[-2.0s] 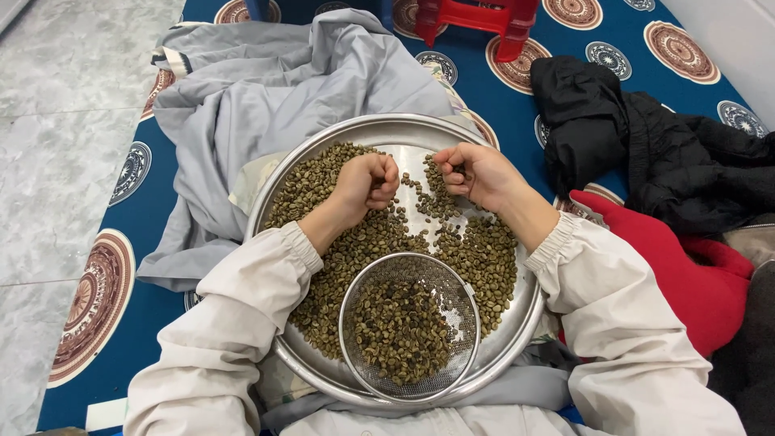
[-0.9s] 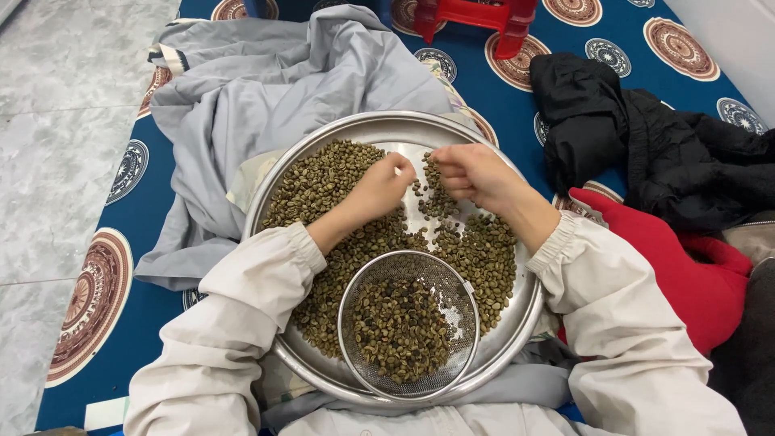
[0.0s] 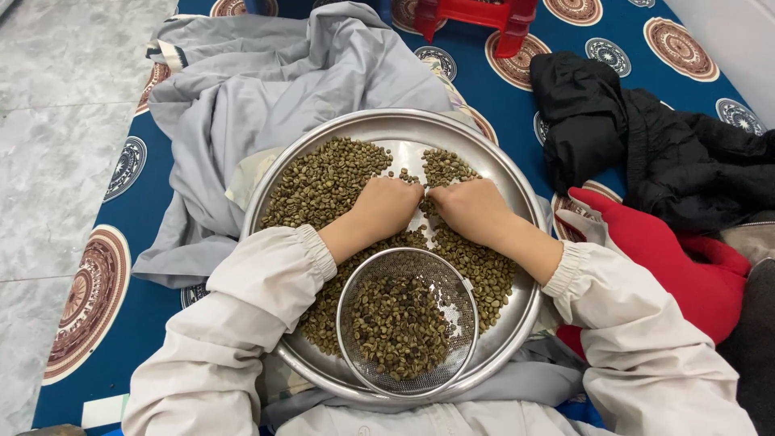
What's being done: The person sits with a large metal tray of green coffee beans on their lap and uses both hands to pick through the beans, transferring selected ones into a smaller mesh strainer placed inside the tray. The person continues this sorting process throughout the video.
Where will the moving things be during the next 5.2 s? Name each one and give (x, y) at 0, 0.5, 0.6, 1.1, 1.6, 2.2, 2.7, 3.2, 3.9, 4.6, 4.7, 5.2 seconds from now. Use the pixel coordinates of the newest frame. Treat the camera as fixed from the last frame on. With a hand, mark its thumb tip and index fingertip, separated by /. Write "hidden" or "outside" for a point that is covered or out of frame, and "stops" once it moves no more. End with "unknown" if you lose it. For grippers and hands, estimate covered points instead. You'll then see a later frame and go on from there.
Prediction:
handful of green coffee beans: hidden hidden (383, 183) hidden hidden hidden hidden (396, 191) hidden hidden hidden (420, 328)
left hand: (410, 199)/(411, 196) (398, 169)/(388, 174) (391, 170)/(393, 170) (417, 210)/(425, 204) (412, 201)/(415, 198) (422, 207)/(427, 206) (416, 206)/(420, 203) (402, 181)/(398, 181) (422, 213)/(424, 211) (422, 184)/(425, 187) (420, 188)/(424, 191) (419, 337)/(431, 344)
right hand: (441, 202)/(439, 197) (467, 142)/(468, 152) (481, 138)/(473, 139) (443, 204)/(443, 202) (446, 207)/(440, 199) (481, 153)/(474, 160) (442, 192)/(442, 194) (443, 195)/(445, 192) (460, 161)/(482, 174) (454, 219)/(453, 220) (453, 219)/(450, 216) (443, 213)/(436, 208)

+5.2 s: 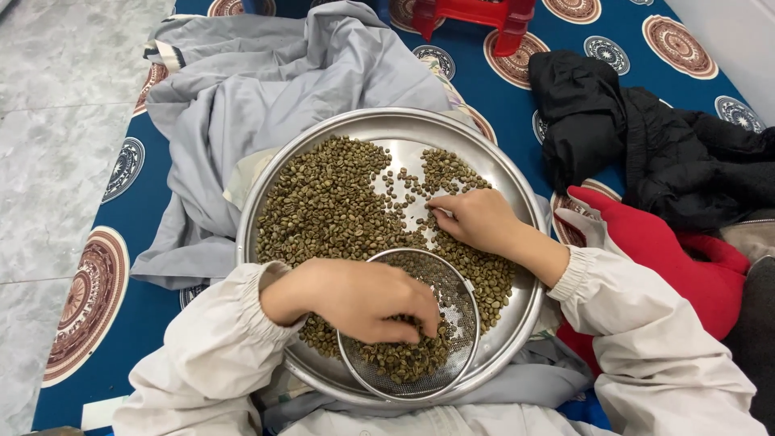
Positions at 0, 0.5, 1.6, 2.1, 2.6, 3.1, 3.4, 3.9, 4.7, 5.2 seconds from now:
left hand: (418, 333)/(429, 340) (396, 273)/(424, 281) (414, 210)/(409, 209) (416, 205)/(417, 207) (425, 223)/(421, 220) (403, 228)/(403, 226) (406, 222)/(405, 222) (415, 218)/(408, 215) (406, 219)/(409, 213) (430, 206)/(432, 201)
right hand: (441, 210)/(434, 204) (437, 297)/(423, 299) (441, 224)/(446, 222) (449, 222)/(447, 219) (452, 192)/(446, 201) (435, 222)/(428, 219) (429, 217)/(427, 211) (441, 233)/(440, 227) (462, 176)/(450, 175) (444, 173)/(431, 187)

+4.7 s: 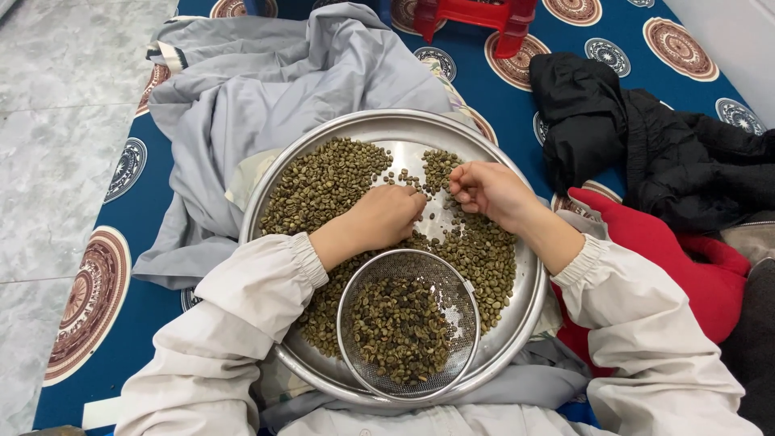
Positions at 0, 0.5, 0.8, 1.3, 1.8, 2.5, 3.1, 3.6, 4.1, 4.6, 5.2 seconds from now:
left hand: (406, 221)/(409, 214) (430, 208)/(433, 203) (442, 194)/(442, 195) (436, 228)/(433, 223) (436, 213)/(434, 211) (433, 232)/(438, 225) (435, 217)/(435, 216) (428, 227)/(434, 225) (431, 216)/(426, 213) (410, 201)/(414, 215) (419, 212)/(426, 208)
right hand: (463, 177)/(451, 177) (445, 175)/(431, 189) (446, 171)/(445, 190) (464, 225)/(453, 219) (454, 224)/(452, 218) (463, 234)/(451, 230) (483, 208)/(476, 208) (463, 227)/(454, 223) (484, 182)/(485, 188) (466, 222)/(462, 217) (480, 187)/(471, 187)

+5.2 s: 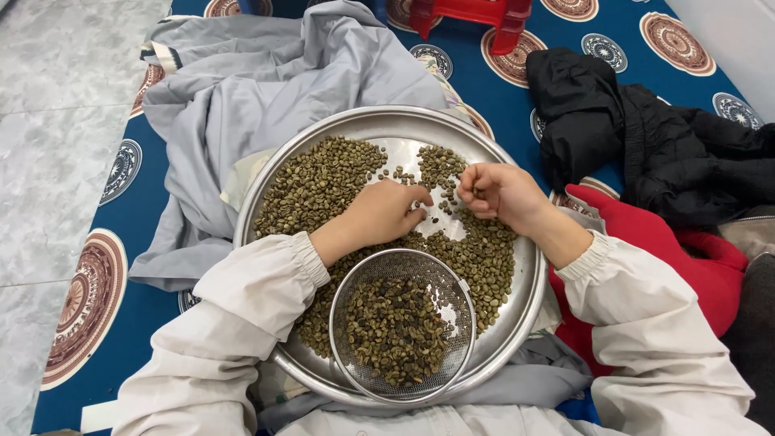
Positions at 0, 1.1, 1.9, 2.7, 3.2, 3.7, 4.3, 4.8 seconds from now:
left hand: (416, 210)/(424, 206) (396, 209)/(396, 208) (420, 204)/(415, 202) (409, 183)/(413, 181) (410, 186)/(412, 184) (402, 155)/(400, 166) (404, 187)/(406, 187) (406, 159)/(407, 163)
right hand: (478, 184)/(468, 184) (455, 215)/(453, 211) (477, 177)/(477, 191) (440, 173)/(436, 170) (448, 175)/(440, 170) (441, 181)/(433, 174) (438, 188)/(434, 185) (430, 183)/(428, 177)

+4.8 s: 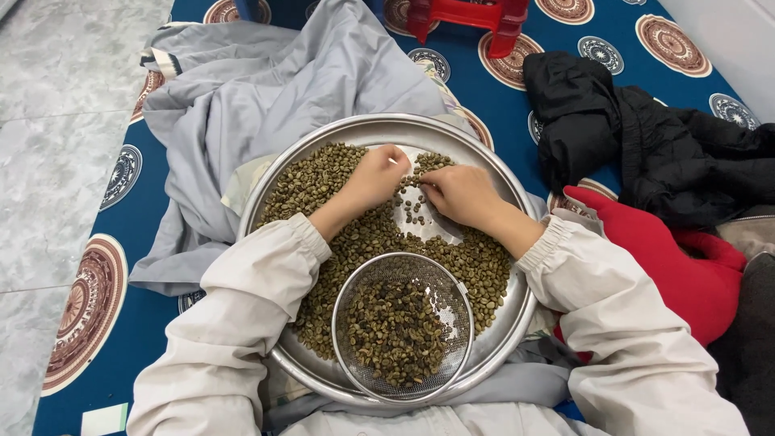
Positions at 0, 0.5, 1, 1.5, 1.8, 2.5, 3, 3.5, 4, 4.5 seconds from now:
left hand: (404, 163)/(405, 168) (407, 188)/(408, 188) (409, 187)/(411, 183) (383, 148)/(379, 154) (400, 187)/(400, 189) (399, 184)/(399, 180) (382, 160)/(381, 161) (393, 171)/(395, 168) (396, 172)/(389, 169) (380, 157)/(388, 166)
right hand: (428, 187)/(425, 182) (433, 162)/(435, 169) (434, 165)/(424, 173) (421, 185)/(416, 180) (418, 185)/(424, 182) (454, 148)/(446, 147) (430, 190)/(412, 185) (429, 181)/(421, 184) (438, 176)/(423, 167) (432, 173)/(424, 171)

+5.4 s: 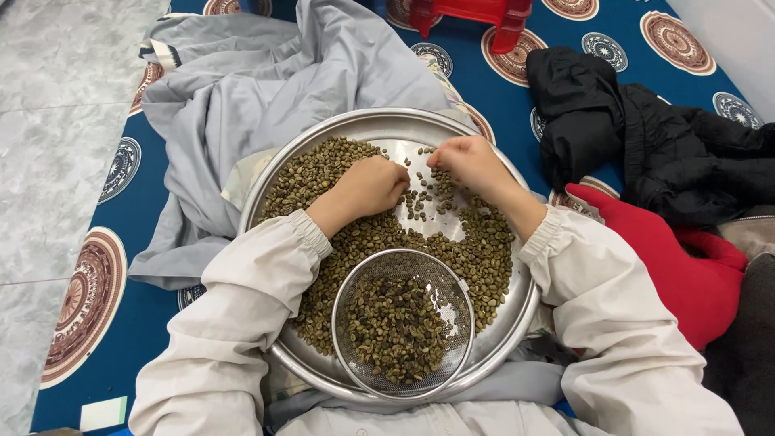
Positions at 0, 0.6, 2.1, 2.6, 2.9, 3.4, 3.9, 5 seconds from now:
left hand: (400, 182)/(406, 182) (409, 183)/(402, 180) (405, 194)/(408, 193) (415, 177)/(405, 180) (406, 173)/(409, 183) (422, 182)/(422, 183) (420, 166)/(411, 172) (416, 181)/(422, 176)
right hand: (443, 160)/(432, 166) (425, 176)/(431, 174) (463, 143)/(456, 139) (453, 183)/(447, 181) (445, 182)/(440, 183) (445, 186)/(440, 181) (450, 167)/(442, 160) (464, 148)/(453, 147)

